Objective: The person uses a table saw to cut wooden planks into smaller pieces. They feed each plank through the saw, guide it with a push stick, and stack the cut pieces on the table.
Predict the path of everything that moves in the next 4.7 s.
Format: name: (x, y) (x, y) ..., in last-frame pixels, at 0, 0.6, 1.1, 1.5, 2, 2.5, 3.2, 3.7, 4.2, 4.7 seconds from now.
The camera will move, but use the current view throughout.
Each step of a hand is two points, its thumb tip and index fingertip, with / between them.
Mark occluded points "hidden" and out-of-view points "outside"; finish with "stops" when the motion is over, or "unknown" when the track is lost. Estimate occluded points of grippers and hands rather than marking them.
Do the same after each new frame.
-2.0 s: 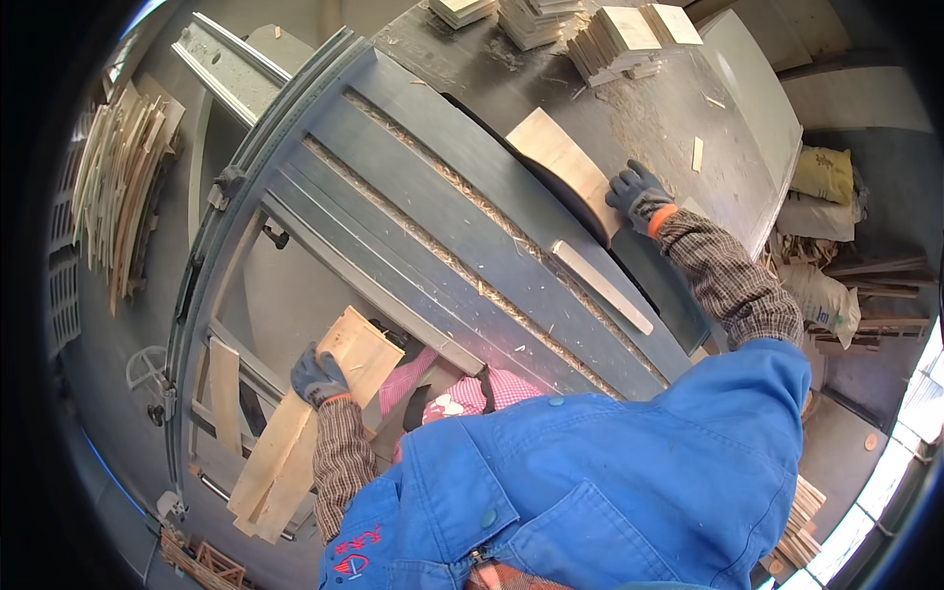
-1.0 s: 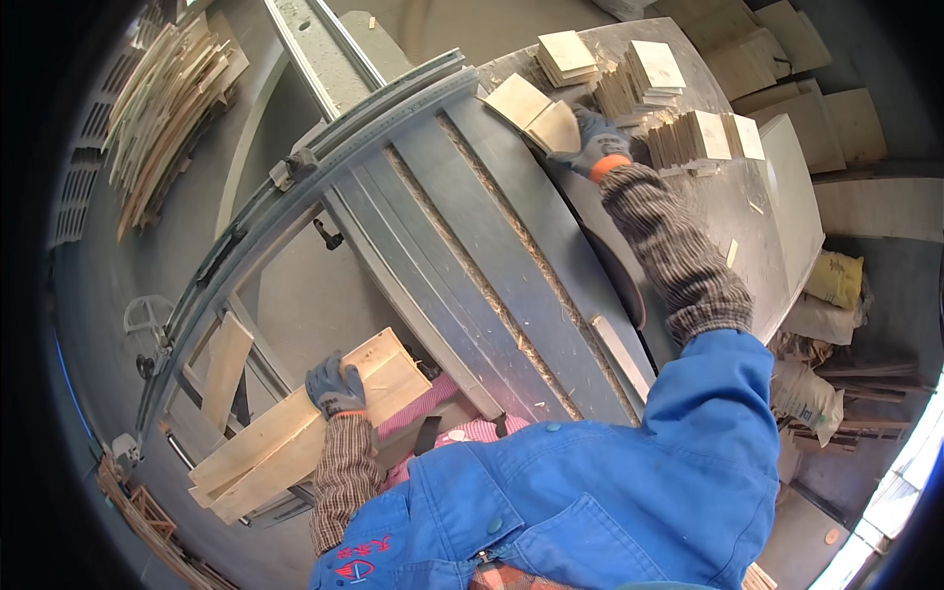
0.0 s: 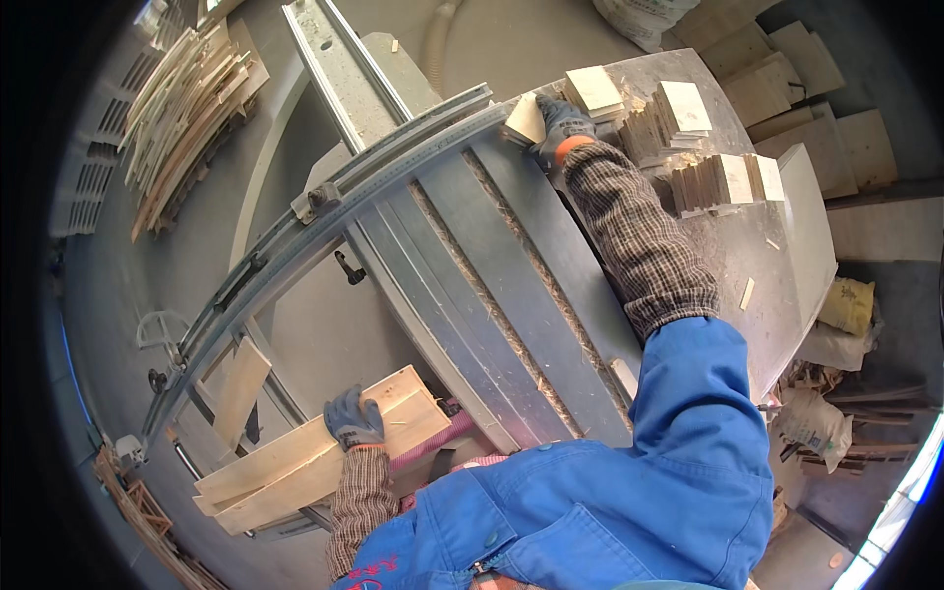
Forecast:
metal sliding saw table: (494, 302) (494, 302) (494, 302) (494, 302) (494, 302) (494, 302) (531, 316) (538, 319) (539, 335) (539, 348)
square wooden block: (527, 117) (589, 74) (596, 74) (596, 74) hidden hidden hidden hidden hidden hidden
square wooden block: (521, 128) (579, 86) hidden hidden hidden hidden hidden hidden hidden hidden
square wooden block: (516, 136) (578, 95) (560, 95) (548, 99) (589, 65) (581, 94) (581, 94) (581, 94) (581, 94) hidden
left hand: (370, 401)/(356, 390) (372, 402)/(358, 391) (372, 394)/(358, 384) (371, 396)/(357, 384) (373, 402)/(358, 389) (373, 391)/(359, 385) (369, 364)/(355, 354) (370, 373)/(363, 366) stops
right hand: (529, 148)/(540, 94) (570, 91)/(617, 67) (595, 112)/(614, 75) (555, 119)/(547, 76) (570, 72)/(613, 61) (535, 212)/(551, 169) (572, 437)/(577, 436) (578, 437)/(578, 435) (580, 447)/(581, 444) (577, 451)/(579, 449)

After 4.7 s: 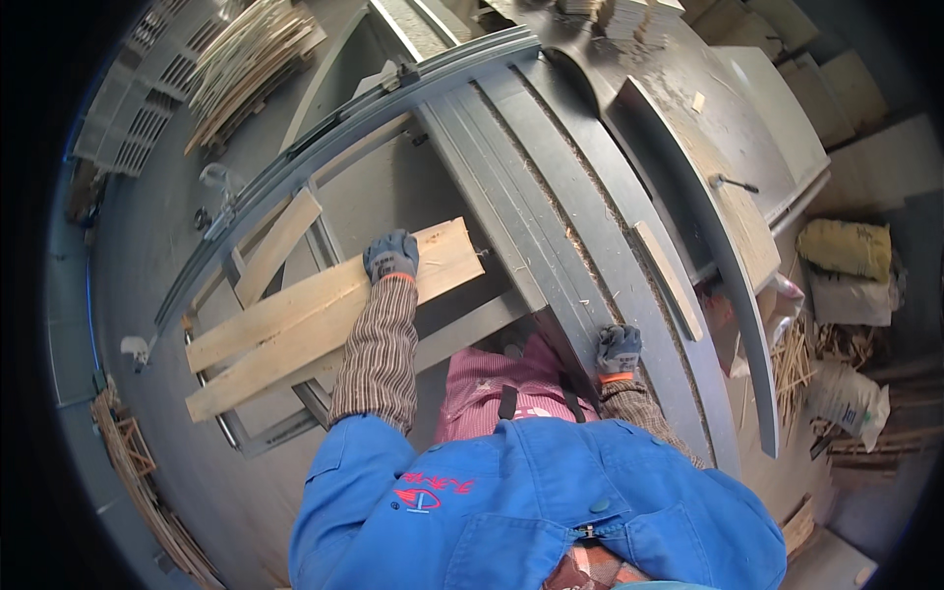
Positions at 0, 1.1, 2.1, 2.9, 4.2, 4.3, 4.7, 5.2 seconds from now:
short wooden plank: (277, 246) (278, 242) (458, 110) (536, 95) (529, 75) stops
wooden push stick: (668, 279) (668, 279) (655, 228) (615, 155) (608, 116) (606, 119) (597, 115) (598, 112)
bunch of long wooden planks: (332, 316) (323, 275) stops
metal sliding saw table: (568, 221) (548, 199) (548, 199) (548, 199) (548, 199) (548, 199) (548, 199) (549, 182)
left hand: (410, 239)/(402, 236) (312, 248)/(282, 222) (477, 140)/(469, 92) (517, 129)/(511, 101) (521, 103)/(519, 85) (520, 102)/(520, 85) (520, 101)/(522, 84) (521, 94)/(510, 59)
right hand: (604, 333)/(607, 330) (645, 327)/(661, 311) (661, 268)/(659, 267) (632, 189)/(631, 177) (619, 147)/(623, 135) (619, 152)/(622, 139) (613, 147)/(614, 134) (615, 137)/(616, 122)

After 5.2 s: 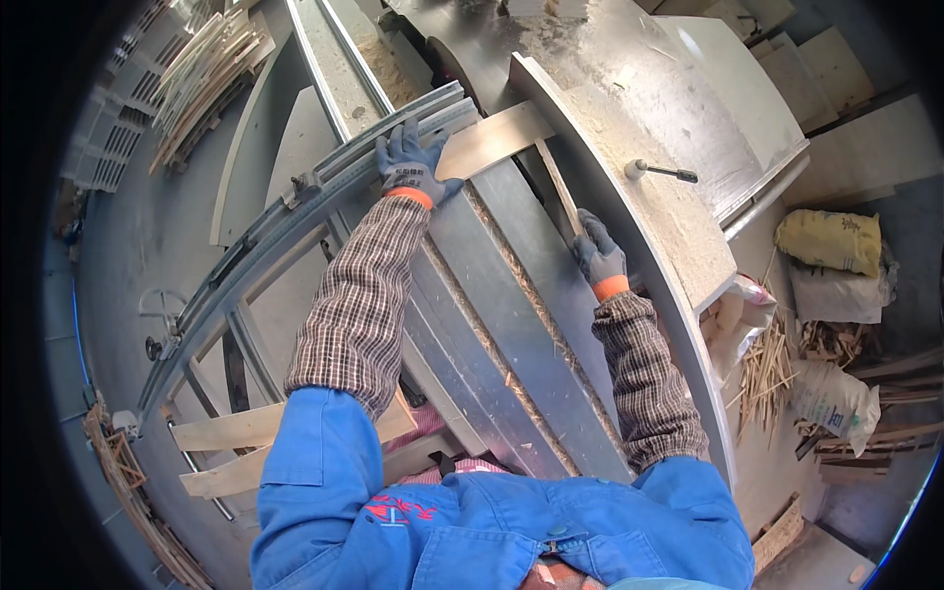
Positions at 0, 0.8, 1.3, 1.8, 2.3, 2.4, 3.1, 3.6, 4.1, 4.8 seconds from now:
short wooden plank: (468, 152) (461, 151) (446, 153) (448, 159) (462, 165) (485, 169) (512, 192) (512, 192) (512, 192) (506, 176)
wooden push stick: (561, 192) (558, 185) (564, 206) (570, 239) (585, 251) (590, 251) (582, 234) (576, 230) (589, 241) (583, 230)
metal sliding saw table: (491, 310) (504, 307) (497, 302) (499, 316) stops
square wooden block: hidden (514, 122) (481, 82) stops
left hand: (456, 184)/(442, 131) (456, 178)/(442, 134) (455, 176)/(435, 135) (451, 187)/(430, 149) (432, 204)/(409, 188) (450, 208)/(429, 202) (463, 166)/(457, 153) (448, 148)/(456, 135) (376, 109)/(370, 107) (477, 220)/(467, 189)
right hand: (578, 237)/(581, 212) (573, 231)/(575, 211) (576, 258)/(580, 234) (583, 297)/(589, 271) (598, 309)/(604, 281) (602, 313)/(609, 285) (591, 296)/(597, 271) (589, 290)/(595, 262) (601, 306)/(606, 278) (595, 286)/(599, 260)

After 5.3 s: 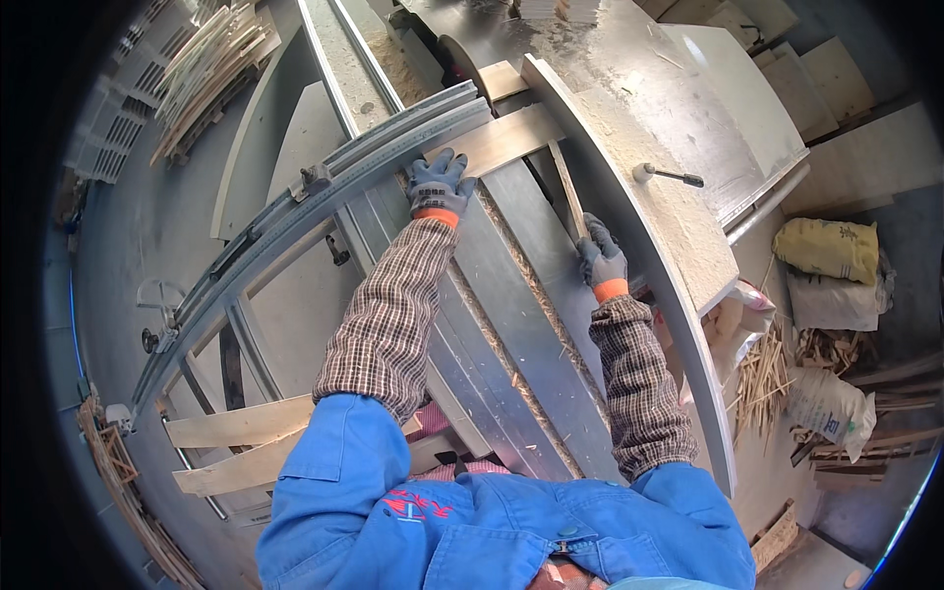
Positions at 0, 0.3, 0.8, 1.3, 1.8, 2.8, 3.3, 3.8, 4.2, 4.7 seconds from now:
short wooden plank: (494, 145) (493, 143) (487, 140) (466, 146) (465, 150) (522, 143) (511, 132) (505, 131) (484, 130) (468, 203)
wooden push stick: (568, 192) (567, 190) (564, 184) (560, 179) (572, 214) (569, 202) (559, 188) (555, 182) (549, 174) (547, 313)
metal sliding saw table: (504, 313) (503, 310) (505, 305) (509, 300) (508, 302) (504, 305) (501, 305) (501, 298) (501, 292) (499, 302)
square wooden block: (501, 81) (501, 81) (501, 81) (496, 84) (495, 66) (495, 66) (495, 66) (484, 63) (474, 62) (468, 53)
square wooden block: hidden hidden hidden (516, 113) (515, 93) (515, 93) (515, 93) (505, 87) (500, 84) (491, 76)
left hand: (470, 182)/(459, 159) (470, 181)/(458, 159) (468, 179)/(456, 156) (465, 175)/(453, 153) (451, 178)/(448, 150) (508, 177)/(502, 157) (496, 165)/(492, 147) (491, 159)/(488, 143) (489, 158)/(486, 142) (458, 233)/(456, 211)
right hand: (580, 242)/(584, 219) (579, 242)/(583, 221) (579, 229)/(582, 207) (574, 224)/(576, 207) (587, 264)/(591, 242) (582, 251)/(588, 227) (573, 238)/(578, 216) (570, 229)/(575, 207) (563, 224)/(567, 205) (575, 365)/(584, 338)

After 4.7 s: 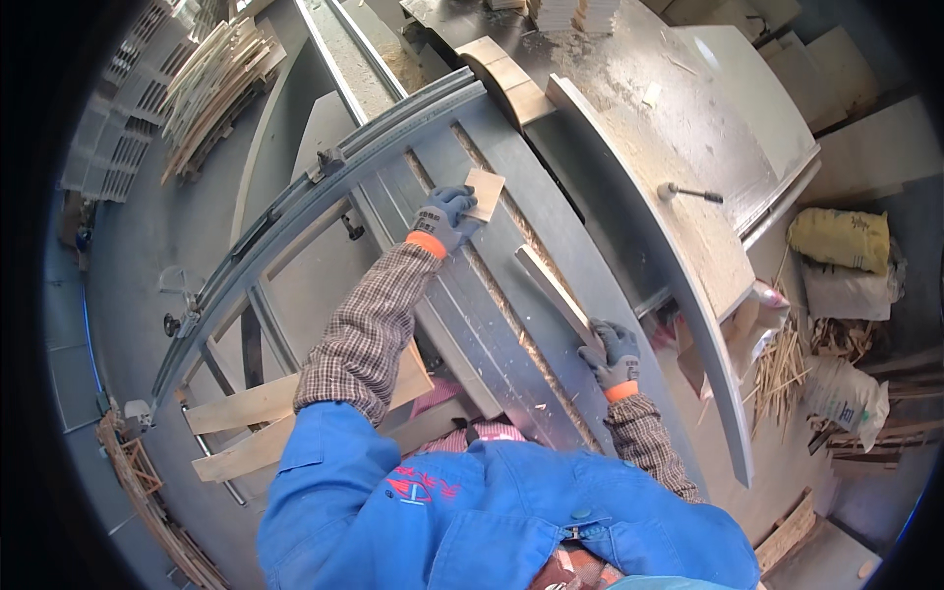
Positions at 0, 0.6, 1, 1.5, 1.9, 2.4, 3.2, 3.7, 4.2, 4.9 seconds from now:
short wooden plank: (482, 193) (606, 325) (764, 345) hidden hidden hidden hidden hidden hidden hidden
wooden push stick: (559, 298) (555, 325) (555, 325) (553, 321) (541, 302) (582, 198) (554, 91) (537, 318) (527, 325) (527, 325)
bunch of long wooden planks: (295, 419) (295, 419) (295, 419) (295, 419) (292, 420) (290, 416) (288, 400) (276, 390) (293, 395) (309, 394)
metal sliding saw table: (501, 288) (501, 288) (501, 288) (501, 288) (501, 288) (500, 263) (489, 250) (475, 232) (479, 240) (476, 262)
square wooden block: (481, 53) (481, 53) (481, 53) (481, 53) (481, 53) (481, 53) (459, 23) (528, 123) stops
square wooden block: (506, 74) (506, 74) (506, 74) (506, 74) (506, 74) (506, 74) (471, 37) (546, 143) stops
square wooden block: (529, 102) (529, 102) (529, 102) (529, 102) (529, 102) (529, 102) (490, 57) (504, 77) stops
left hand: (473, 221)/(471, 200) (587, 366)/(595, 336) (462, 336)/(452, 313) (455, 403)/(435, 374) (397, 377)/(362, 359) (392, 367)/(359, 344) (390, 363)/(358, 337) (387, 343)/(351, 318) (398, 342)/(365, 320) (393, 362)/(364, 342)
right hand: (586, 349)/(595, 323) (616, 325)/(611, 314) (697, 325)/(691, 321) (541, 350)/(555, 319) (577, 343)/(592, 323) (612, 254)/(605, 257) (579, 125)/(580, 138) (583, 365)/(595, 349) (649, 298)/(653, 287) (625, 207)/(613, 188)

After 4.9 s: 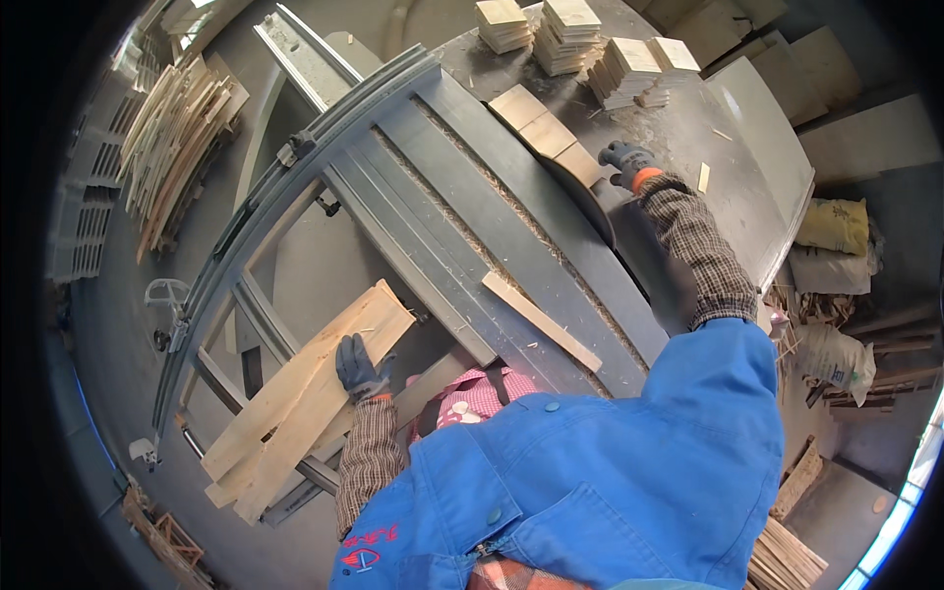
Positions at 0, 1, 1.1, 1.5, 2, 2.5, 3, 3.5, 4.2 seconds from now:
metal sliding saw table: (472, 243) (454, 209) (454, 209) (454, 209) (454, 209) (454, 209) (454, 209) (463, 217) (503, 234)
square wooden block: (516, 106) (516, 106) (516, 106) (516, 106) (509, 53) (519, 18) hidden hidden hidden
square wooden block: (547, 134) (547, 134) (547, 134) (517, 90) (493, 34) outside hidden hidden hidden
square wooden block: (580, 164) (560, 96) (540, 98) (520, 77) (494, 27) outside hidden hidden hidden
left hand: (390, 355)/(358, 337) (390, 354)/(355, 337) (390, 355)/(354, 337) (391, 354)/(355, 337) (393, 353)/(354, 338) (390, 352)/(354, 339) (376, 367)/(341, 352) (351, 426)/(343, 423) (352, 421)/(345, 418)
right hand: (617, 180)/(605, 160) (562, 125)/(573, 93) (546, 124)/(555, 89) (525, 104)/(537, 72) (487, 53)/(512, 24) (487, 6)/outside (426, 236)/(420, 224) (433, 340)/(427, 331) (430, 353)/(433, 339)

